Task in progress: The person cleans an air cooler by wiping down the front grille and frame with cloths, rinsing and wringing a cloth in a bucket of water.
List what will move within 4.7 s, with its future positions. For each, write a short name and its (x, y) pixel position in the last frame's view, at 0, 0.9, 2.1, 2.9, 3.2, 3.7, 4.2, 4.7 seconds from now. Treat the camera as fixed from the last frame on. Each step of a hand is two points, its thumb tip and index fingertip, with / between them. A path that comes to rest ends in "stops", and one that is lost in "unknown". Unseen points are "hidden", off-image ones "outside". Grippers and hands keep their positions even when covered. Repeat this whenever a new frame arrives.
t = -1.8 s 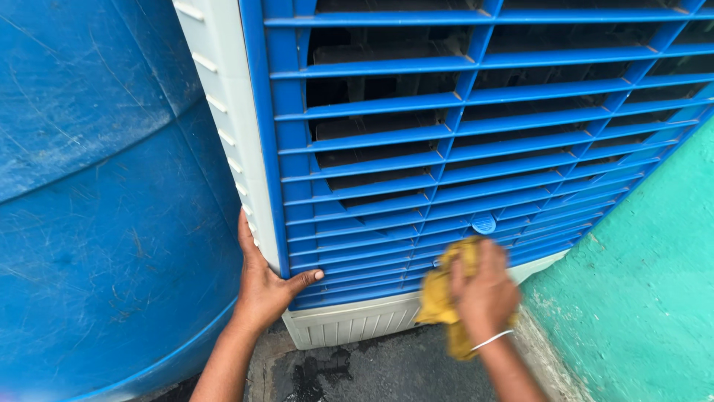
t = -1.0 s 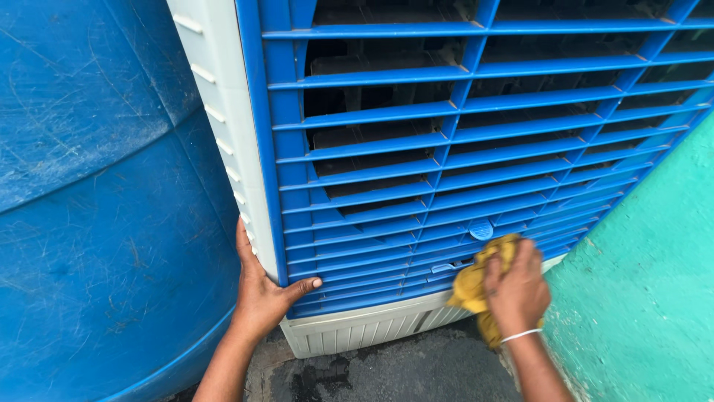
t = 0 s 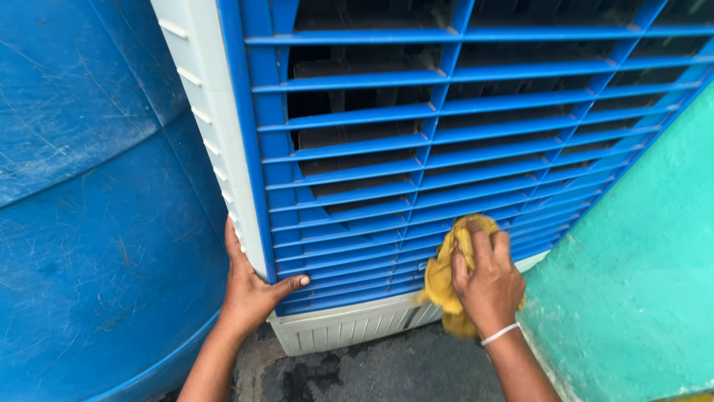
yellow cloth: (452, 271) (440, 257) (455, 261) (484, 258) (464, 251) (450, 262) (443, 254) (424, 256)
right hand: (458, 255)/(473, 228) (456, 228)/(471, 204) (459, 229)/(502, 201) (492, 220)/(511, 200) (468, 228)/(490, 207) (460, 228)/(472, 209) (442, 236)/(460, 216) (429, 229)/(445, 204)

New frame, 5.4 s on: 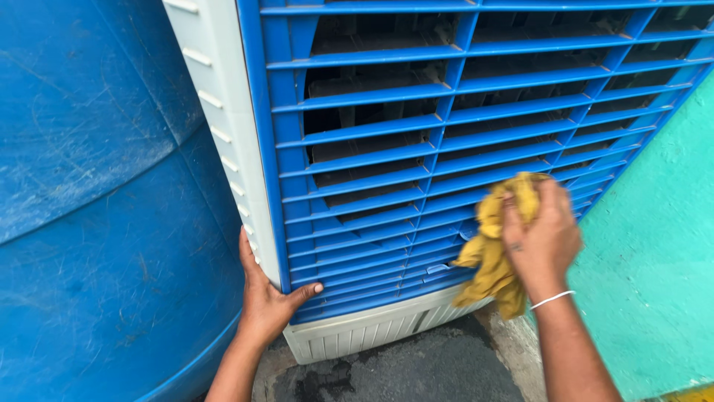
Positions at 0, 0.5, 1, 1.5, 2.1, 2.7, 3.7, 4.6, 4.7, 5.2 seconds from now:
yellow cloth: (496, 243) (454, 261) (494, 242) (470, 264) (418, 250) (554, 245) (583, 246) (522, 287) (488, 285) (422, 297)
right hand: (503, 200)/(527, 191) (457, 214)/(473, 200) (502, 198)/(530, 196) (490, 211)/(513, 198) (410, 256)/(435, 235) (571, 245)/(584, 237) (537, 249)/(564, 256) (547, 265)/(551, 263) (501, 264)/(525, 258) (417, 302)/(430, 285)

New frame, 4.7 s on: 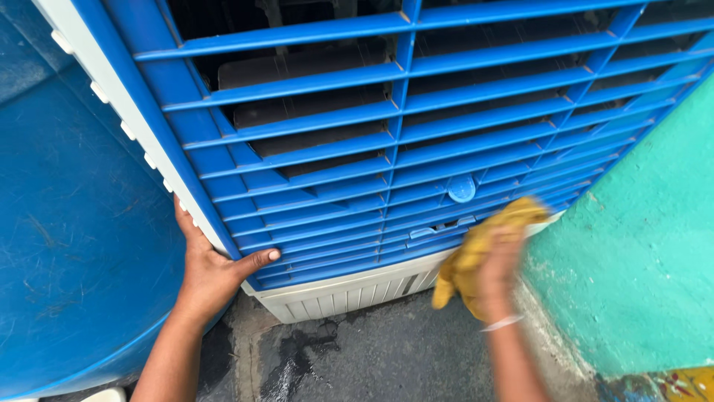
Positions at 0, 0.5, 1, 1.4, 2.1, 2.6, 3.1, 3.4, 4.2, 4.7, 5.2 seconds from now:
yellow cloth: (480, 251) (406, 264) (424, 262) (340, 362) hidden hidden hidden hidden hidden hidden hidden
left hand: (276, 250)/(181, 185) (277, 250)/(190, 185) (276, 249)/(177, 183) (252, 310)/(194, 264) outside (167, 329)/(174, 332) (37, 321)/(51, 317) (187, 374)/(187, 320) (182, 334)/(169, 311) (71, 329)/(86, 336) (229, 352)/(302, 328)
right hand: (495, 229)/(525, 221) (399, 269)/(415, 251) (405, 270)/(417, 252) (367, 327)/(359, 311) outside outside/(276, 365) outside/(242, 398) (234, 361)/(243, 366) (234, 399)/(249, 371) (294, 362)/(282, 331) (275, 339)/(276, 302)

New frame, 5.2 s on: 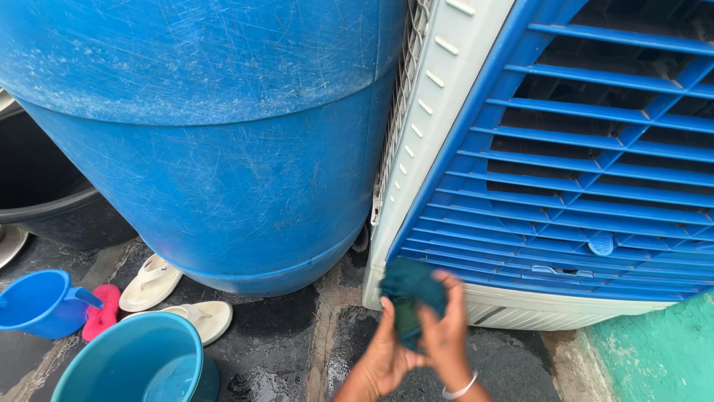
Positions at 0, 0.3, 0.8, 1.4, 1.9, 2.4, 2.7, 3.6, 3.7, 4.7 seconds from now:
dark teal cloth: (411, 293) (362, 297) (380, 357) (396, 353) (363, 362) (349, 337) (341, 316) (329, 327) (341, 335) (326, 296)
teal plastic bucket: (134, 362) (134, 362) (134, 362) (218, 359) (323, 341) stops
left hand: (383, 301)/(426, 308) (388, 316)/(389, 314) (332, 343)/(309, 347) (286, 341)/(290, 332) (368, 304)/(387, 297) (393, 357)/(394, 329) (377, 333)/(367, 328) (352, 357)/(391, 328) (373, 368)/(388, 331) (361, 321)/(362, 313)
right hand: (421, 305)/(429, 278) (414, 323)/(409, 305) (415, 318)/(415, 298) (425, 317)/(430, 300) (398, 312)/(392, 298) (340, 284)/(337, 276) (335, 276)/(340, 280) (391, 277)/(351, 272) (357, 280)/(344, 288) (369, 252)/(350, 249)

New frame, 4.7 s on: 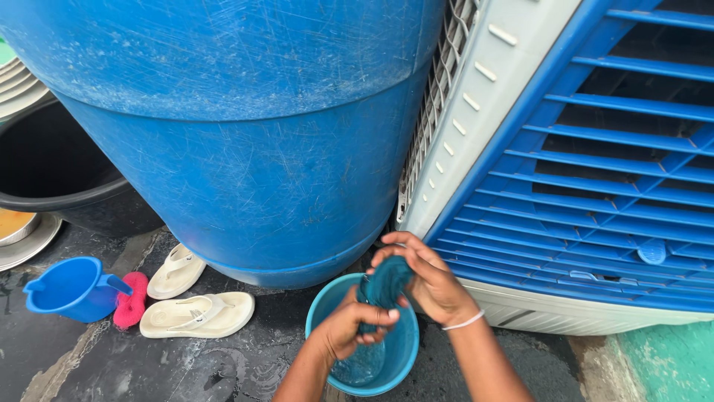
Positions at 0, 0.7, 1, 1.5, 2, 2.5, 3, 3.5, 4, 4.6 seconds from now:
dark teal cloth: (382, 288) (404, 326) (383, 315) (366, 302) (424, 307) (576, 347) (635, 373) (584, 342) (500, 283) (458, 269)
teal plastic bucket: (361, 337) (361, 337) (361, 337) (361, 337) (361, 337) (361, 328) (313, 325) (308, 316) stops
left hand: (394, 313)/(394, 305) (433, 360)/(417, 315) (407, 317)/(394, 310) (387, 302)/(363, 281) (418, 325)/(401, 266) (414, 353)/(422, 319) (407, 356)/(397, 329) (531, 315)/(525, 305) (489, 229)/(489, 236) (492, 233)/(506, 238)
right hand: (407, 243)/(385, 239) (370, 289)/(368, 292) (362, 262)/(363, 271) (367, 246)/(364, 256) (437, 314)/(452, 298) (619, 366)/(612, 353) (688, 352)/(665, 330) (679, 340)/(661, 338) (503, 398)/(506, 354) (432, 393)/(444, 369)

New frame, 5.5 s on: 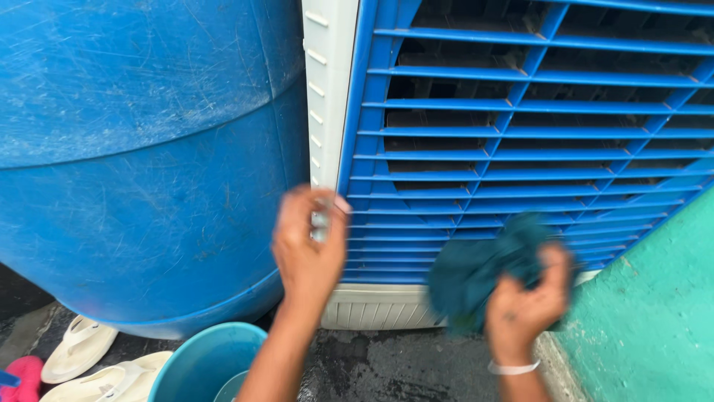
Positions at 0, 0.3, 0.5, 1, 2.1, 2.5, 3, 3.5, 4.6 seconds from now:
dark teal cloth: (489, 274) (495, 224) (442, 244) (606, 238) (521, 238) (532, 229) (601, 232) (645, 232) (542, 242)
left hand: (348, 215)/(347, 207) (342, 174)/(304, 140) (346, 183)/(307, 150) (348, 181)/(311, 156) (353, 205)/(309, 172) (354, 210)/(309, 177) (346, 208)/(305, 185) stops
right hand: (509, 263)/(536, 245) (462, 225)/(495, 209) (418, 256)/(420, 237) (577, 233)/(607, 217) (482, 221)/(497, 204) (528, 240)/(542, 223) (574, 232)/(610, 226) (629, 236)/(664, 233) (534, 247)/(563, 243)

